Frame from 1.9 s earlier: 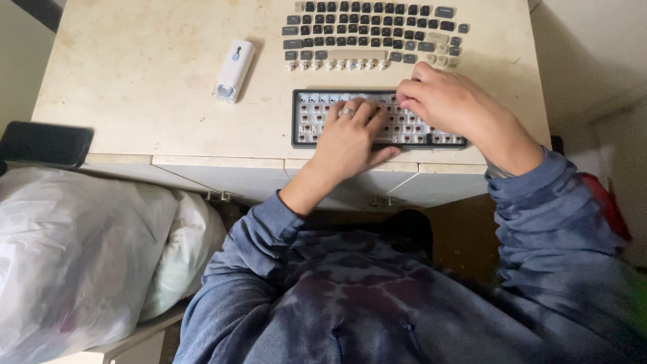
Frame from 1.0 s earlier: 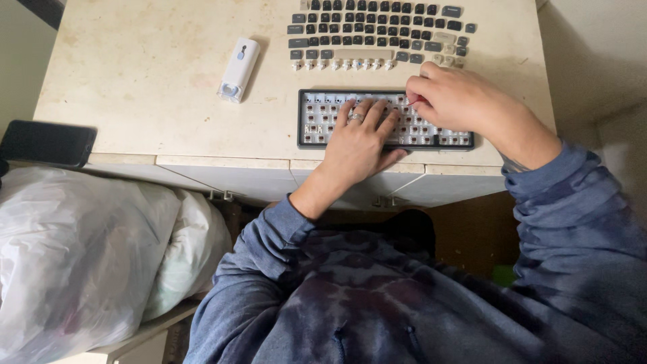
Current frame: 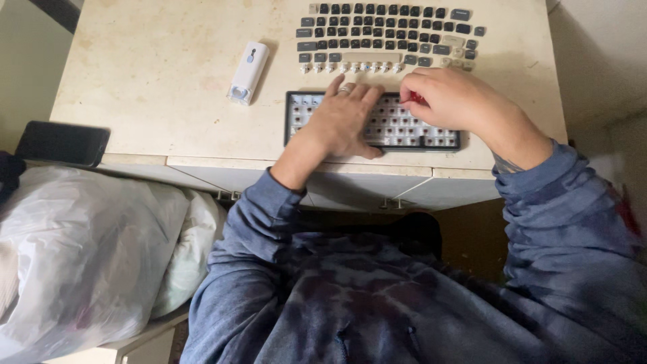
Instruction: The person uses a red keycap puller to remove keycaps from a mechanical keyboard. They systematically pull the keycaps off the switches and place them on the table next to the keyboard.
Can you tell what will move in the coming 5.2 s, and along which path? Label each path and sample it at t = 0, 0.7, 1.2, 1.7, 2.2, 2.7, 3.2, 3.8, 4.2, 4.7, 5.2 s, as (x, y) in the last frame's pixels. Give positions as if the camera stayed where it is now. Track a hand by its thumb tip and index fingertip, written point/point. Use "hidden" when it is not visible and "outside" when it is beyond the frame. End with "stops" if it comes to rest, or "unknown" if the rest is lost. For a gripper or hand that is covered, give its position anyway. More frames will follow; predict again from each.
red keycap puller: (417, 98) (378, 98) (373, 97) (367, 97) (368, 96) (368, 97) (377, 92) (383, 86) (374, 83) (381, 84) (376, 91)
mechanical keyboard with exposed switches: (373, 120) (348, 117) (350, 120) (345, 119) stops
left hand: (378, 161)/(379, 88) (356, 151)/(337, 101) (341, 161)/(332, 81) (331, 159)/(330, 81) (371, 149)/(354, 111) (370, 149)/(355, 110) (368, 139)/(353, 104) (362, 88)/(369, 82) (365, 90)/(364, 81) stops
right hand: (408, 105)/(410, 100) (381, 101)/(377, 92) (383, 101)/(373, 97) (369, 101)/(372, 92) (373, 99)/(371, 94) (371, 104)/(373, 94) (371, 103)/(374, 87) (369, 102)/(376, 89) (369, 94)/(369, 81) (368, 93)/(373, 87) (365, 97)/(368, 93)

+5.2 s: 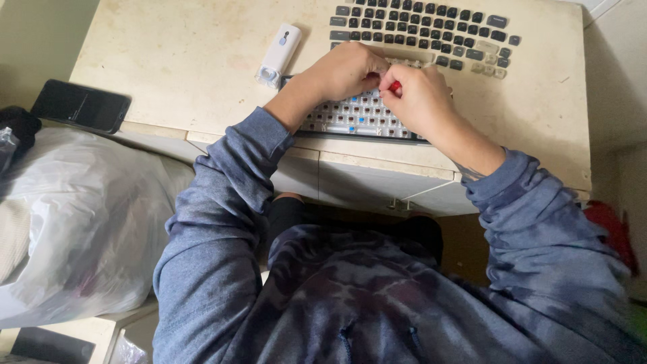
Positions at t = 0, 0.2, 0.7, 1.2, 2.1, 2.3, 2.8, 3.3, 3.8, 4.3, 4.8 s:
red keycap puller: (395, 87) (393, 86) (397, 89) (390, 87) (383, 84) (386, 81) (383, 78) (386, 77) (381, 91) (391, 76) (403, 59)
left hand: (379, 84)/(383, 79) (380, 83)/(385, 78) (374, 87)/(382, 83) (378, 86)/(382, 81) (372, 85)/(372, 75) (373, 110)/(370, 86) (366, 137)/(369, 85) (366, 138)/(372, 84) (367, 139)/(365, 94) stops
right hand: (383, 93)/(387, 89) (384, 90)/(386, 86) (386, 96)/(392, 83) (386, 95)/(394, 81) (384, 91)/(389, 83) (385, 90)/(390, 81) (381, 89)/(387, 78) (380, 86)/(385, 78) (381, 93)/(385, 87) (382, 97)/(386, 91) (394, 70)/(401, 59)

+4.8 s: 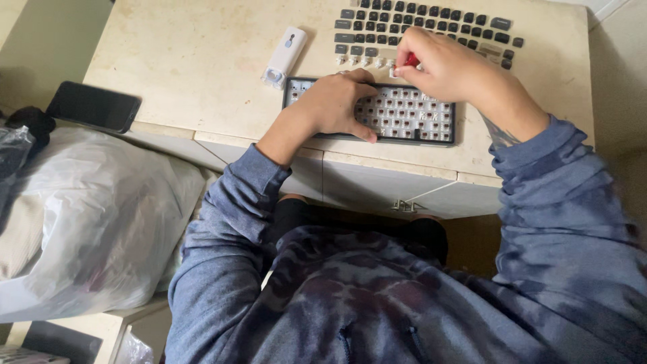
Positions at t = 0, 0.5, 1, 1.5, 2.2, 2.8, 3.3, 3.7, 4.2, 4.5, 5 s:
red keycap puller: (409, 62) (414, 75) (419, 89) (424, 88) (434, 83) (460, 64) (455, 64) (466, 58) (418, 82) (408, 87) (403, 89)
small white keyboard switch: (392, 73) (389, 85) (393, 86) (402, 79) (408, 81) (441, 67) (437, 68) (439, 69) hidden hidden hidden
left hand: (370, 141)/(373, 94) (387, 93)/(381, 81) (389, 94)/(385, 84) (398, 86)/(398, 75) (408, 91)/(404, 77) (418, 123)/(408, 87) (414, 126)/(400, 88) (395, 113)/(380, 76) (382, 107)/(372, 77) (386, 93)/(388, 80) (380, 81)/(378, 78)
right hand: (401, 72)/(407, 61) (397, 87)/(407, 77) (409, 98)/(415, 85) (412, 103)/(414, 76) (417, 86)/(417, 73) (447, 69)/(448, 64) (443, 70)/(446, 68) (454, 64)/(455, 57) (412, 90)/(413, 76) (399, 96)/(402, 80) (398, 94)/(399, 90)

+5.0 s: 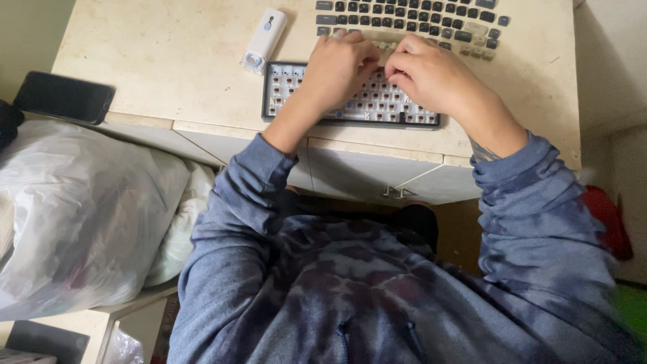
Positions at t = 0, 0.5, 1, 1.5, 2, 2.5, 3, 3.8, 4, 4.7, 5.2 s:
red keycap puller: (396, 74) (403, 58) (399, 57) (396, 61) (394, 65) (392, 69) (393, 66) (398, 72) (398, 70) (392, 73) (389, 72)
left hand: (372, 66)/(370, 62) (387, 72)/(387, 59) (383, 72)/(387, 61) (381, 74)/(382, 63) (372, 77)/(375, 60) (371, 129)/(376, 73) (372, 127)/(376, 67) (385, 73)/(384, 64) (383, 70)/(392, 60) (383, 72)/(389, 60) (385, 70)/(383, 57)

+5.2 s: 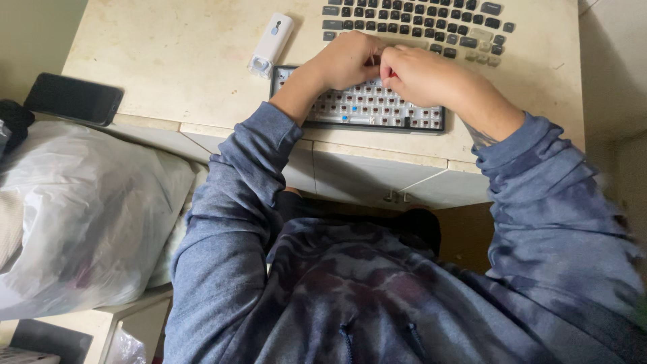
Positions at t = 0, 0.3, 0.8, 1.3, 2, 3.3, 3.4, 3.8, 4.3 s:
red keycap puller: (389, 76) (390, 76) (391, 76) (392, 76) (393, 75) (398, 74) (398, 74) (407, 67) (411, 59)
left hand: (385, 74)/(383, 62) (383, 74)/(384, 62) (374, 89)/(380, 75) (374, 87)/(383, 70) (378, 125)/(380, 73) (378, 126)/(377, 77) (377, 127)/(377, 78) (376, 125)/(376, 79) (387, 65)/(386, 59)
right hand: (388, 79)/(390, 78) (386, 79)/(389, 72) (389, 86)/(393, 73) (388, 81)/(392, 70) (387, 85)/(393, 75) (390, 85)/(393, 75) (389, 85)/(392, 75) (395, 79)/(400, 68) (395, 72)/(400, 54)

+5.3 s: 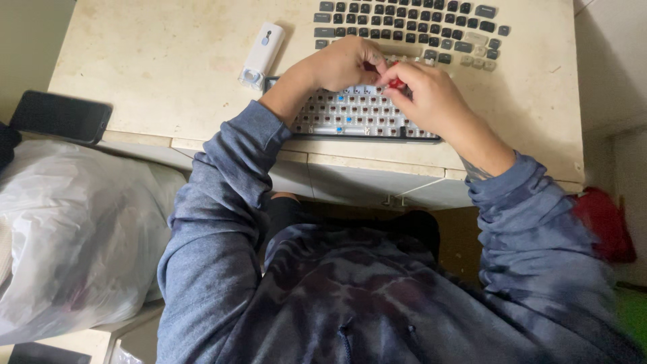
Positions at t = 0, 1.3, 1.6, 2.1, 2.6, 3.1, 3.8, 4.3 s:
red keycap puller: (395, 84) (389, 81) (388, 84) (393, 88) (395, 81) (403, 74) (435, 49) (474, 48)
small white keyboard switch: (379, 92) hidden hidden hidden (380, 87) (384, 81) (405, 56) hidden
left hand: (381, 85)/(386, 79) (373, 90)/(383, 80) (373, 137)/(367, 79) (374, 139)/(370, 91) (373, 140)/(371, 89) (373, 133)/(369, 87) (405, 65)/(397, 59) (425, 60)/(419, 54)
right hand: (385, 91)/(386, 83) (382, 90)/(381, 74) (382, 91)/(383, 80) (386, 92)/(386, 86) (384, 89)/(388, 81) (388, 83)/(390, 72) (419, 52)/(419, 44) (469, 46)/(458, 46)

